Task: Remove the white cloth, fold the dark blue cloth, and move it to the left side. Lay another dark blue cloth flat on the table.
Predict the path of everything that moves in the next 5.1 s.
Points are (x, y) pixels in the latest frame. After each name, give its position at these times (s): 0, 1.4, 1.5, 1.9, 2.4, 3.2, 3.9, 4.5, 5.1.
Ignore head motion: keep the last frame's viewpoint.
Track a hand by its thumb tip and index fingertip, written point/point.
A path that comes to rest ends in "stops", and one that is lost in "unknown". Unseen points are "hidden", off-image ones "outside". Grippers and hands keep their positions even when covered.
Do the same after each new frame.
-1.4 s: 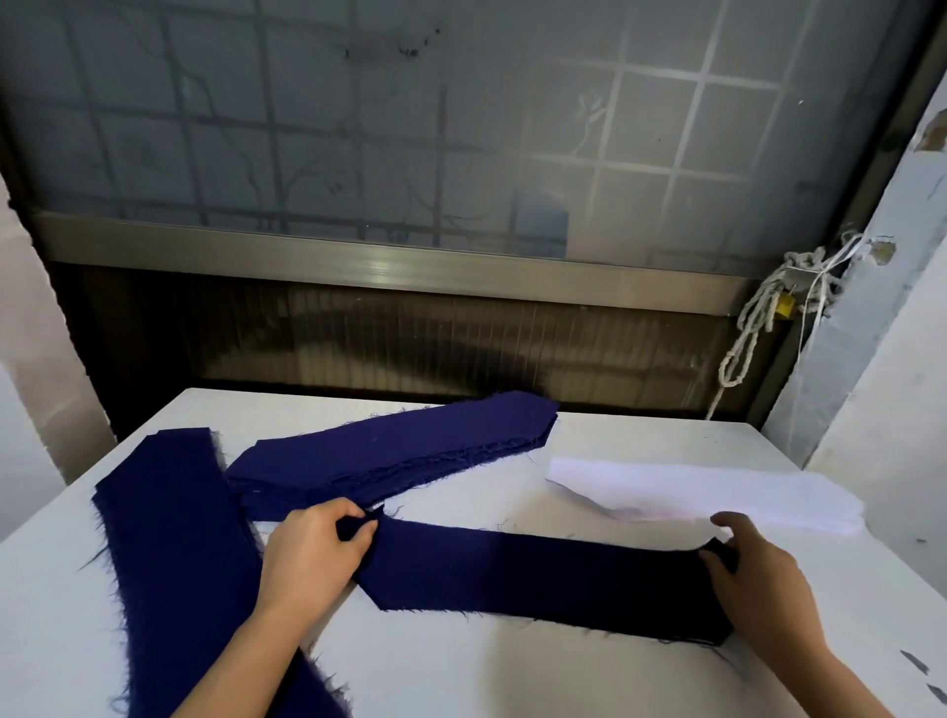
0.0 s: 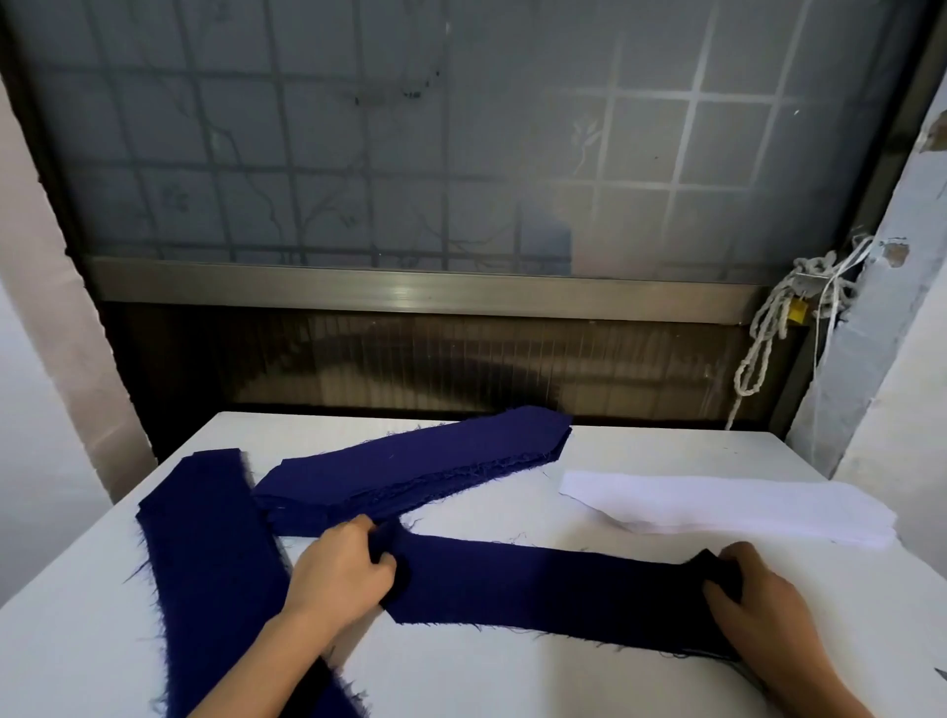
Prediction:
layered dark blue cloth: (555, 594) (205, 602) (147, 603) (187, 589) stops
dark blue cloth strip: (417, 463) (417, 463) (417, 463) (417, 463) (426, 453) (433, 450) (512, 562) (550, 556) (538, 592)
left hand: (386, 551)/(373, 554) (212, 476)/(190, 426) (217, 490)/(189, 436) (321, 460)/(304, 456) (339, 474)/(333, 474) (382, 487)/(380, 476) (412, 576)/(422, 564) (393, 514)/(382, 508) (385, 527)/(374, 510)

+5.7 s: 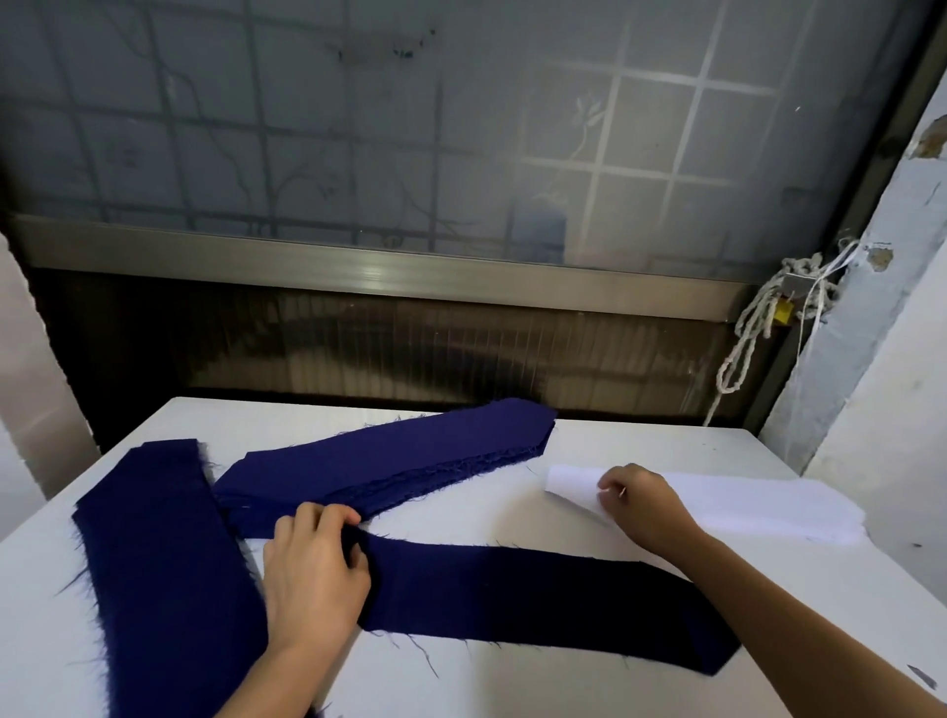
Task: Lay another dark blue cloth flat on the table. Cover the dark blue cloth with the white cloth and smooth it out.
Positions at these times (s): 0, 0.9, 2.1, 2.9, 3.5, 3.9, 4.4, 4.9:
dark blue cloth strip: (536, 598) (546, 600) (542, 655) stops
white cloth strip: (710, 502) (723, 504) (508, 565) (554, 586) (562, 594) (550, 609) stops
left hand: (352, 557)/(353, 525) (377, 539)/(382, 532) (365, 521)/(375, 535) (362, 534)/(369, 549) (369, 534)/(374, 554) (364, 528)/(360, 528) (371, 540)/(369, 540) (354, 543)/(338, 517)
right hand: (606, 490)/(603, 493) (626, 477)/(618, 490) (657, 568)/(630, 534) (729, 621)/(743, 636) (748, 625)/(743, 617) (741, 614)/(775, 652) (734, 619)/(762, 653) (712, 585)/(708, 550)

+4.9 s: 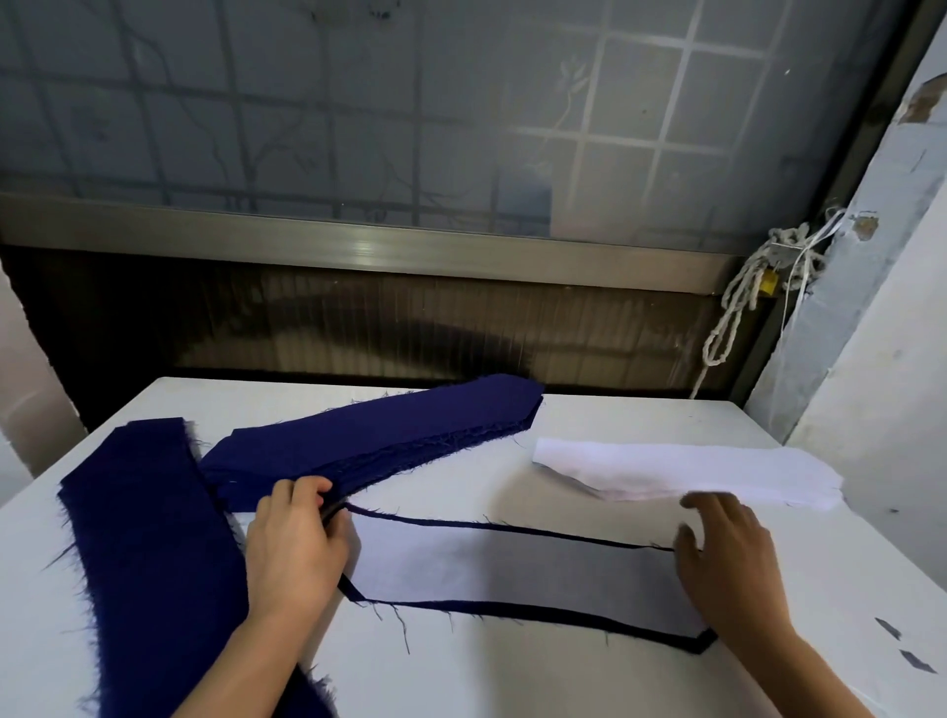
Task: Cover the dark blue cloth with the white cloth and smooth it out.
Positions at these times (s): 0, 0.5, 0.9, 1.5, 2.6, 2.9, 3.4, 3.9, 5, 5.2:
white cloth strip: (688, 469) (689, 470) (691, 470) (644, 480) (602, 484) (541, 520) (497, 510) (530, 529) (525, 569) (530, 570)
left hand: (341, 515)/(325, 490) (348, 507)/(344, 494) (351, 506)/(352, 498) (367, 491)/(372, 526) (369, 494)/(376, 538) (382, 507)/(370, 538) (348, 488)/(343, 512) (351, 489)/(350, 498) (339, 532)/(336, 546) (328, 546)/(318, 516)
right hand: (691, 548)/(687, 515) (586, 459)/(590, 459) (605, 453)/(608, 464) (508, 468)/(512, 479) (506, 477)/(507, 483) (420, 526)/(421, 520) (576, 515)/(548, 487) (701, 514)/(699, 494) (696, 575)/(699, 553) (713, 598)/(716, 552)

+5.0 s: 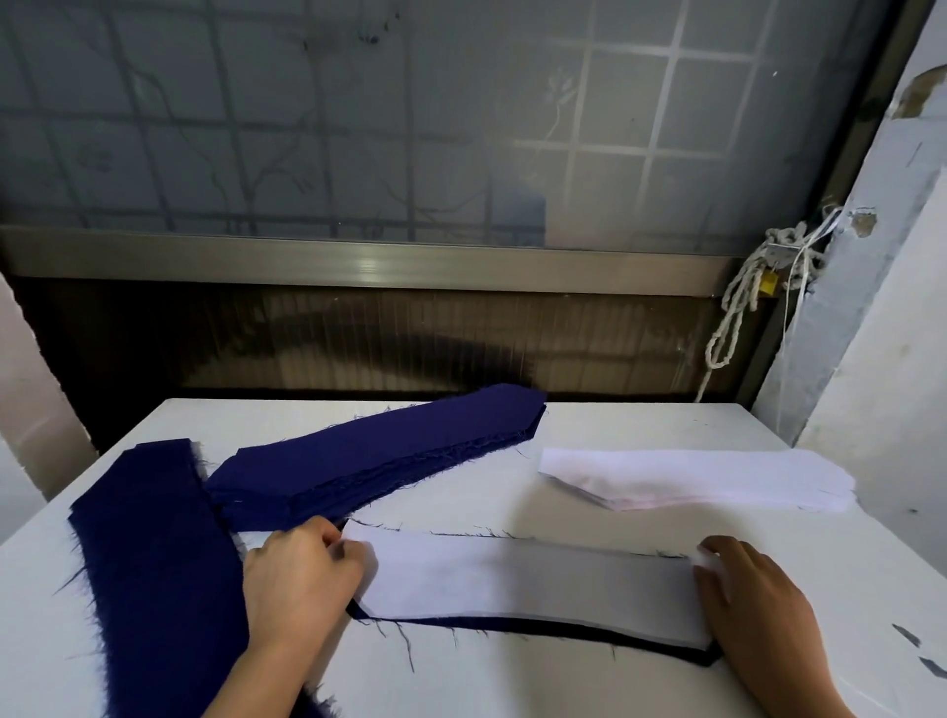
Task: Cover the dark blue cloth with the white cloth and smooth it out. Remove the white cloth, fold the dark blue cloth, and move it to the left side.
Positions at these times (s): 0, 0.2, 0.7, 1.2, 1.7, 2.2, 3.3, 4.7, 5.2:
dark blue cloth strip: (379, 446) (379, 446) (393, 442) (395, 442) (419, 437) (487, 543) (534, 586) (169, 622) (203, 620)
left hand: (342, 549)/(340, 563) (331, 564)/(322, 533) (263, 461)/(257, 470) (308, 478)/(310, 486) (375, 493)/(384, 482) (352, 499)/(361, 487) (348, 529)/(333, 525) (87, 402)/(104, 378) (143, 479)/(133, 447)
right hand: (704, 584)/(706, 561) (723, 607)/(725, 560) (712, 614)/(721, 575) (711, 610)/(719, 573) (647, 555)/(655, 527) (563, 554)/(543, 540) (719, 588)/(717, 550) outside unknown

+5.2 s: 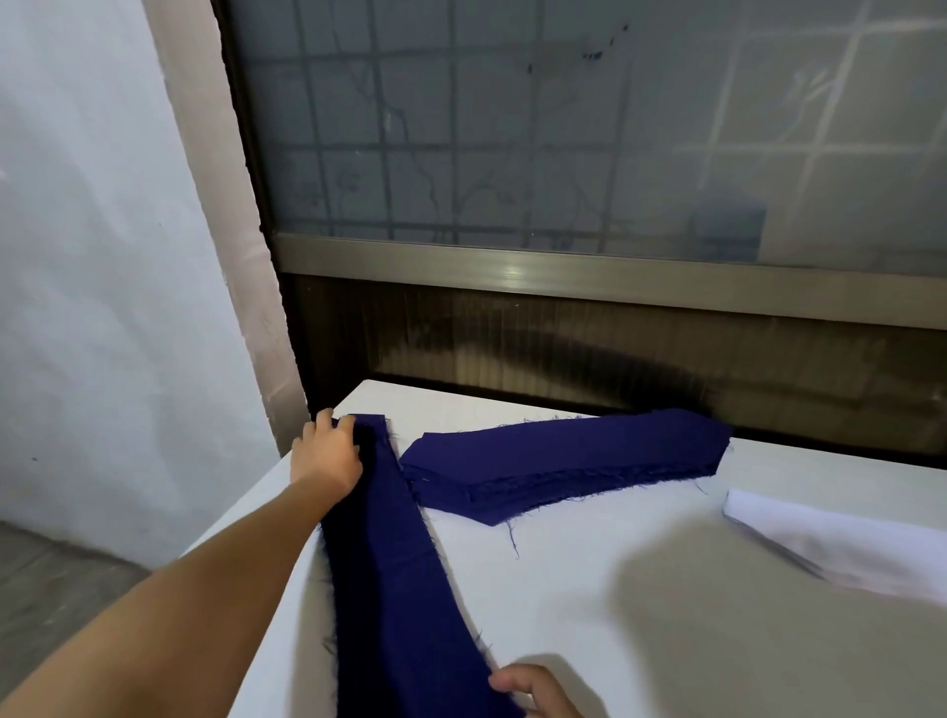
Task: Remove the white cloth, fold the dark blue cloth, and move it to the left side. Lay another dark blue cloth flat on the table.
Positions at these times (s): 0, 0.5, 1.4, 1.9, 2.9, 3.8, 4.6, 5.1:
dark blue cloth strip: (395, 577) (396, 581) (386, 541) stops
dark blue cloth strip: (565, 452) (565, 452) (583, 457) (612, 456) (678, 554) (745, 620) stops
left hand: (354, 445)/(348, 417) (378, 444)/(381, 433) (495, 472)/(495, 478) (538, 477)/(532, 491) (515, 481)/(513, 486) (530, 512)/(527, 517) (553, 531)/(544, 544) (563, 541)/(549, 555)

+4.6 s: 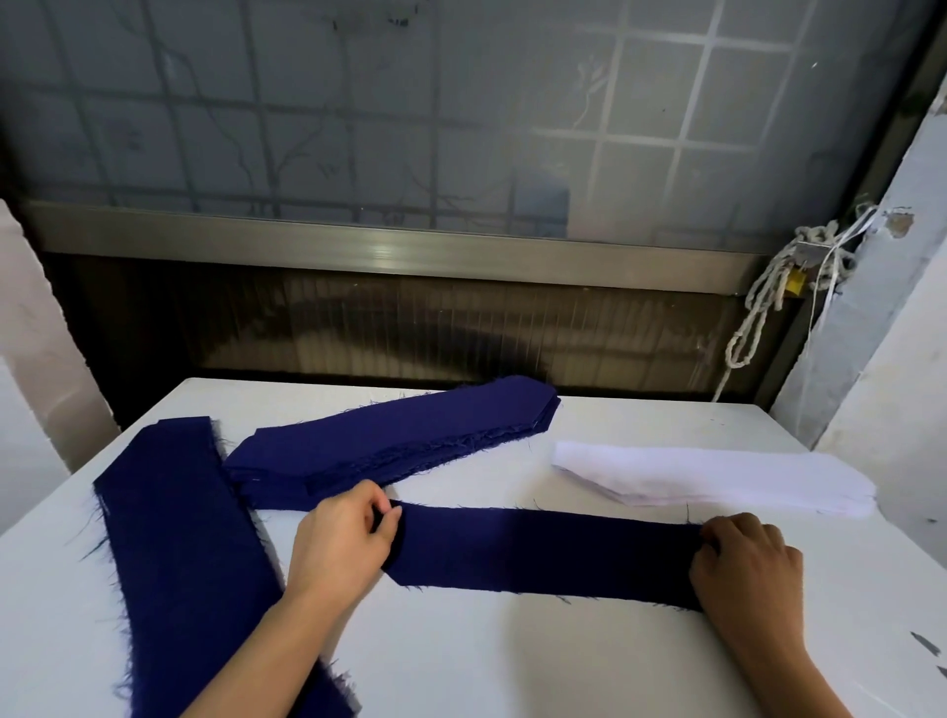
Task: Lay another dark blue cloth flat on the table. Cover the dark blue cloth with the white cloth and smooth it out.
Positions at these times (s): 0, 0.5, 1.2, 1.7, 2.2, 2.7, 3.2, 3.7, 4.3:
dark blue cloth strip: (562, 555) (555, 551) (558, 552) (557, 553) (567, 553) (551, 581) stops
white cloth strip: (713, 477) (713, 477) (716, 477) (714, 477) (720, 470) (569, 530) (517, 521) (532, 516) (550, 543)
left hand: (395, 508)/(384, 522) (405, 516)/(390, 533) (405, 517)/(390, 534) (405, 516)/(389, 534) (397, 507)/(390, 523) (416, 510)/(391, 552) (397, 505)/(383, 525) (389, 484)/(380, 507) (381, 495)/(359, 533)
right hand: (721, 565)/(713, 555) (612, 454)/(616, 468) (599, 459)/(607, 451) (606, 459)/(607, 450) (625, 440)/(626, 449) (438, 534)/(443, 539) (535, 530)/(516, 482) (670, 526)/(666, 523) (719, 531)/(745, 571)

